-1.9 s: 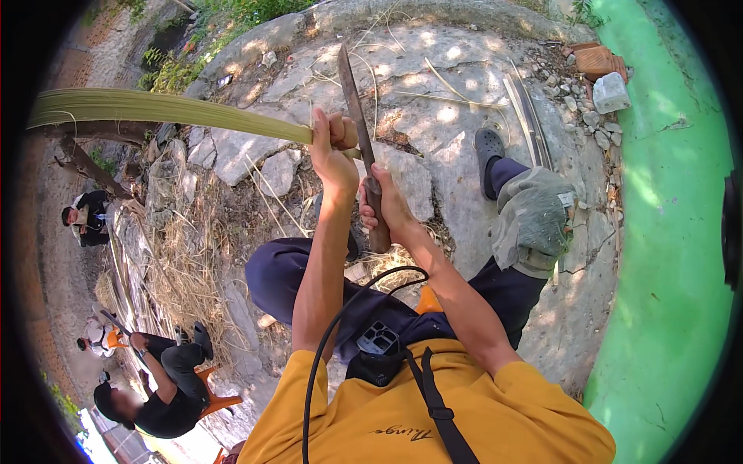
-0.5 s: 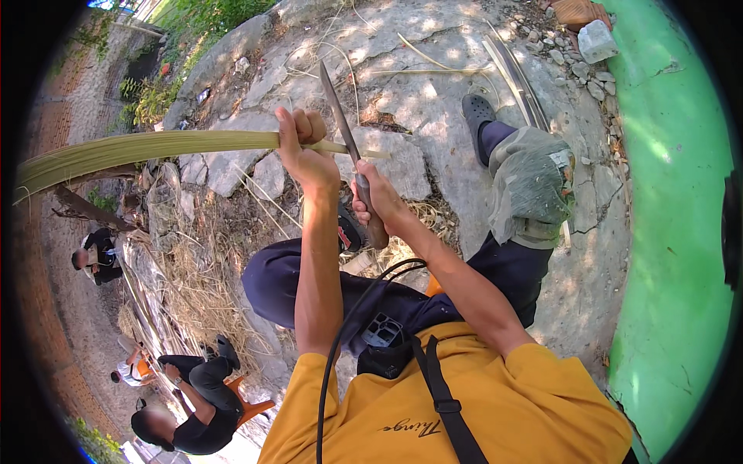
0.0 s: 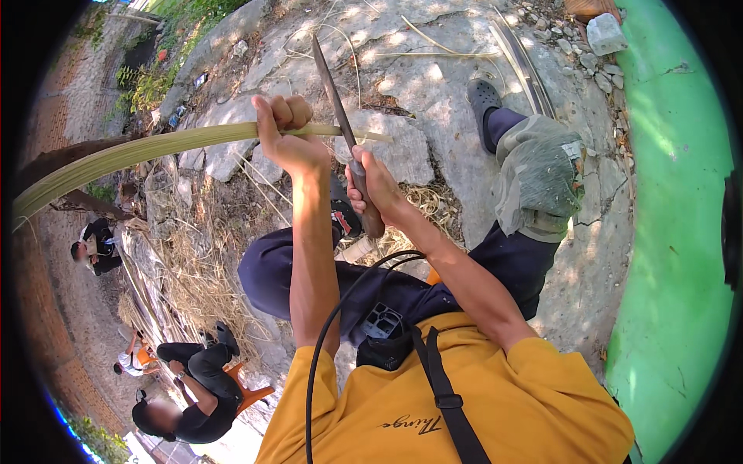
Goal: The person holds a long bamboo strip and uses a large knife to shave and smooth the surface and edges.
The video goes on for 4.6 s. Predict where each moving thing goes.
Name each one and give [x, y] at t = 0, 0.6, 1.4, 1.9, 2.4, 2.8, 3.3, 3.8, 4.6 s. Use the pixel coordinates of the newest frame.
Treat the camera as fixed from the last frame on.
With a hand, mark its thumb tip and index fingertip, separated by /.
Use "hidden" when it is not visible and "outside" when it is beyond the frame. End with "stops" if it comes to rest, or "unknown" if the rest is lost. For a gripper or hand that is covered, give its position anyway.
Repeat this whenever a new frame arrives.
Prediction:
long bamboo strip: [186, 139] [193, 141] [189, 151] [192, 147] [196, 98] [206, 79] [278, 54] [298, 40] [318, 16]
large knife with wooden handle: [348, 137] [343, 136] [349, 139] [360, 146] [411, 159] [422, 178] [427, 188] [428, 188] [435, 185]
left hand: [255, 97]/[279, 127] [254, 99]/[281, 131] [250, 104]/[276, 137] [253, 105]/[277, 137] [288, 68]/[296, 98] [331, 98]/[320, 89] [336, 106]/[341, 93] [334, 104]/[343, 92] [339, 99]/[344, 89]
right hand: [358, 145]/[351, 178] [356, 148]/[349, 180] [358, 149]/[351, 180] [366, 154]/[361, 181] [398, 188]/[406, 192] [414, 197]/[418, 202] [420, 202]/[420, 204] [420, 209]/[430, 179] [429, 202]/[428, 190]

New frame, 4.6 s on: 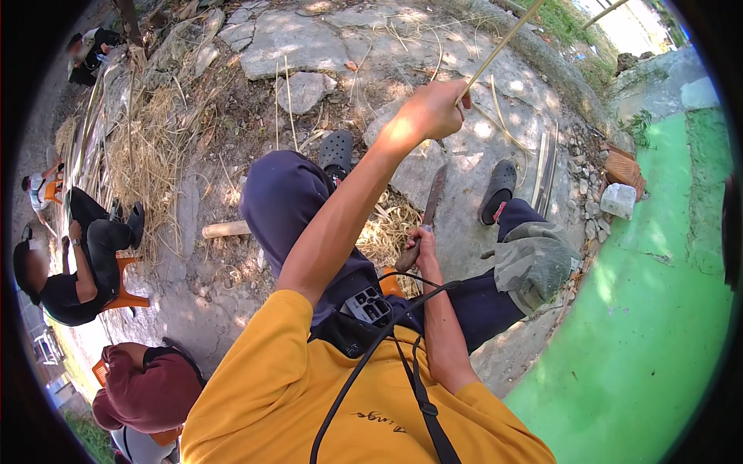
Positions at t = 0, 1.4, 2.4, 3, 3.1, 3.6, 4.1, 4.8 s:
long bamboo strip: [502, 44] [512, 43] [524, 43] [518, 41] [517, 41] [458, 26] [447, 23] [433, 17]
left hand: [454, 105]/[461, 101] [454, 107]/[463, 101] [455, 108]/[464, 103] [453, 106]/[461, 102] [454, 105]/[462, 103] [471, 83]/[462, 87] [465, 57]/[472, 87] [454, 50]/[458, 89]

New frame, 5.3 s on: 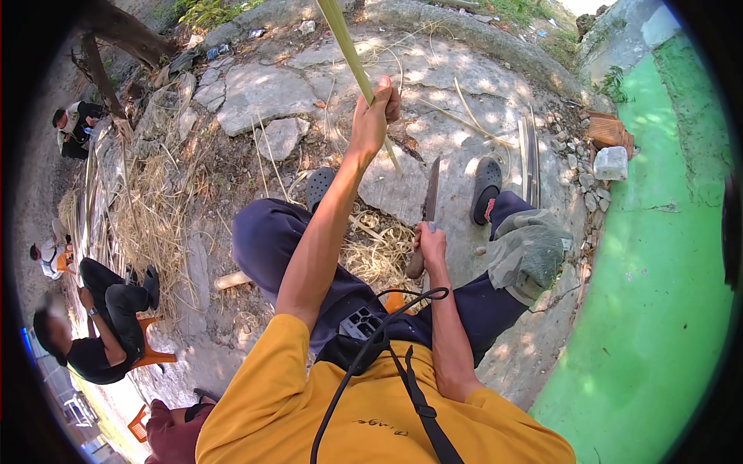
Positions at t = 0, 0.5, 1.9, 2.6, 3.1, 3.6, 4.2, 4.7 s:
long bamboo strip: [345, 44] [284, 19] [295, 106] [268, 118] [269, 121] [284, 127] [279, 124] [285, 123]
large knife with wooden handle: [430, 213] [396, 160] [394, 155] [371, 158] [376, 168] [386, 171] [377, 163] [386, 174]
left hand: [383, 72]/[388, 106] [379, 78]/[376, 112] [356, 97]/[362, 136] [343, 108]/[346, 148] [337, 110]/[341, 150] [356, 114]/[356, 153] [346, 112]/[348, 151] [354, 115]/[353, 152]
right hand: [419, 221]/[417, 229] [384, 187]/[383, 194] [381, 189]/[381, 193] [364, 199]/[367, 199] [364, 201]/[365, 199] [377, 196]/[377, 198] [368, 197]/[371, 197] [374, 202]/[377, 202]

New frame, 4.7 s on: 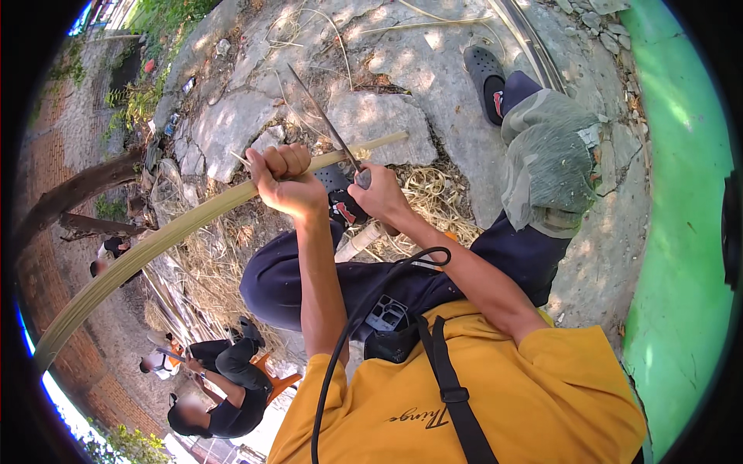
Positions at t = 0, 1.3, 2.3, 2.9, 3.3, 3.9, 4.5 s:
long bamboo strip: [195, 218] [190, 222] [175, 211] [171, 147] [190, 232] [224, 266] [227, 260]
large knife with wooden handle: [345, 148] [358, 148] [365, 143] [441, 160] [432, 162] [436, 166] [438, 165]
left hand: [241, 153]/[273, 178] [245, 151]/[276, 175] [251, 136]/[276, 165] [287, 117]/[297, 128] [284, 161]/[299, 166] [295, 166]/[312, 168] [301, 160]/[317, 164]
right hand: [349, 185]/[355, 180] [357, 181]/[363, 181] [365, 176]/[370, 182] [432, 176]/[436, 187] [427, 173]/[425, 172] [435, 178]/[437, 178] [438, 183]/[440, 186]

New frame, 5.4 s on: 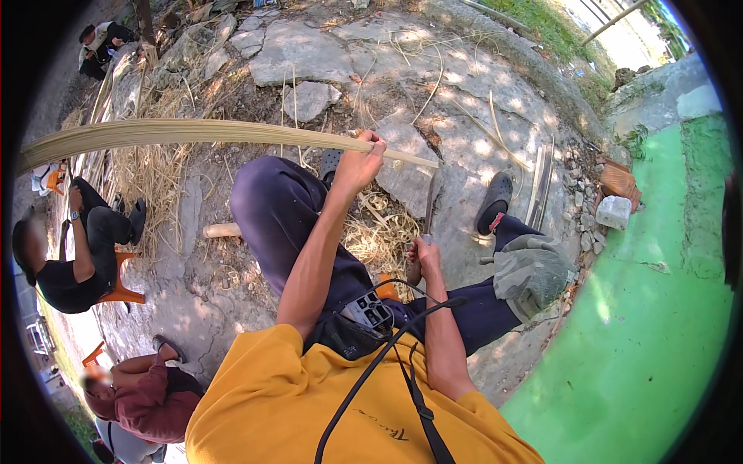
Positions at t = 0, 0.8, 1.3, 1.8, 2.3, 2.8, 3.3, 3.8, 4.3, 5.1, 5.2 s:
long bamboo strip: [232, 131] [226, 130] [252, 252] [291, 287] [328, 260] [379, 186] [365, 125] [302, 26] [336, 85] [357, 239] [361, 253]
large knife with wooden handle: [428, 224] [410, 182] [399, 187] [388, 213] [407, 206] [444, 207] [444, 203] [439, 199] [453, 169] [382, 205] [385, 211]
left hand: [381, 138]/[379, 143] [381, 141]/[375, 144] [391, 180]/[374, 187] [381, 237]/[380, 245] [368, 233]/[355, 230] [381, 187]/[375, 191] [374, 108]/[369, 120] [343, 10]/[332, 18] [368, 78]/[350, 77] [376, 220]/[375, 223] [380, 226]/[384, 231]
right hand: [415, 235]/[412, 241] [401, 209]/[399, 215] [394, 225]/[400, 230] [386, 236]/[396, 240] [397, 231]/[402, 239] [425, 222]/[424, 234] [422, 216]/[421, 231] [419, 215]/[418, 227] [436, 198]/[431, 212] [394, 233]/[405, 231] [395, 236]/[405, 232]

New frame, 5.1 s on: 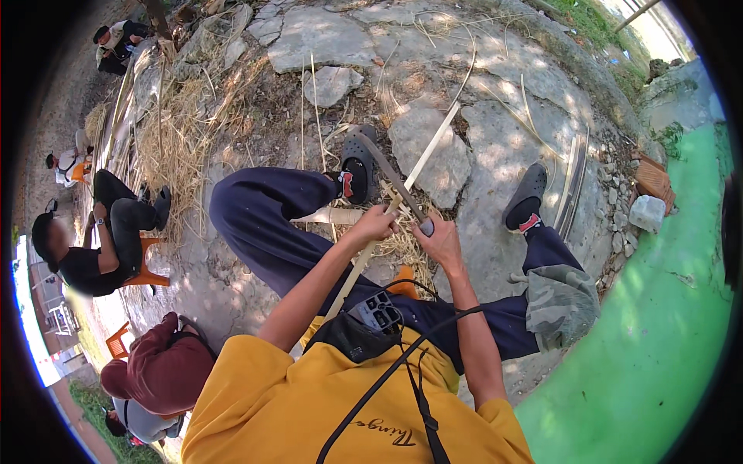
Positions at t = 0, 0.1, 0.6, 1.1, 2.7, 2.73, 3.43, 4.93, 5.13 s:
long bamboo strip: [378, 230] [382, 244] [396, 248] [397, 249] [397, 251] [398, 251] [398, 255] [389, 253] [388, 252]
large knife with wooden handle: [405, 195] [408, 201] [419, 208] [417, 212] [423, 207] [427, 204] [435, 203] [413, 214] [413, 210]
left hand: [398, 210]/[398, 214] [403, 217]/[408, 222] [414, 224]/[414, 233] [417, 225]/[415, 233] [419, 228]/[416, 235] [420, 229]/[417, 236] [422, 227]/[417, 239] [416, 224]/[416, 237] [417, 220]/[415, 234]
right hand: [416, 224]/[428, 224] [418, 228]/[428, 224] [425, 236]/[432, 232] [424, 237]/[430, 237] [425, 232]/[430, 235] [427, 230]/[432, 234] [433, 230]/[438, 234] [420, 244]/[425, 244] [417, 241]/[423, 240]

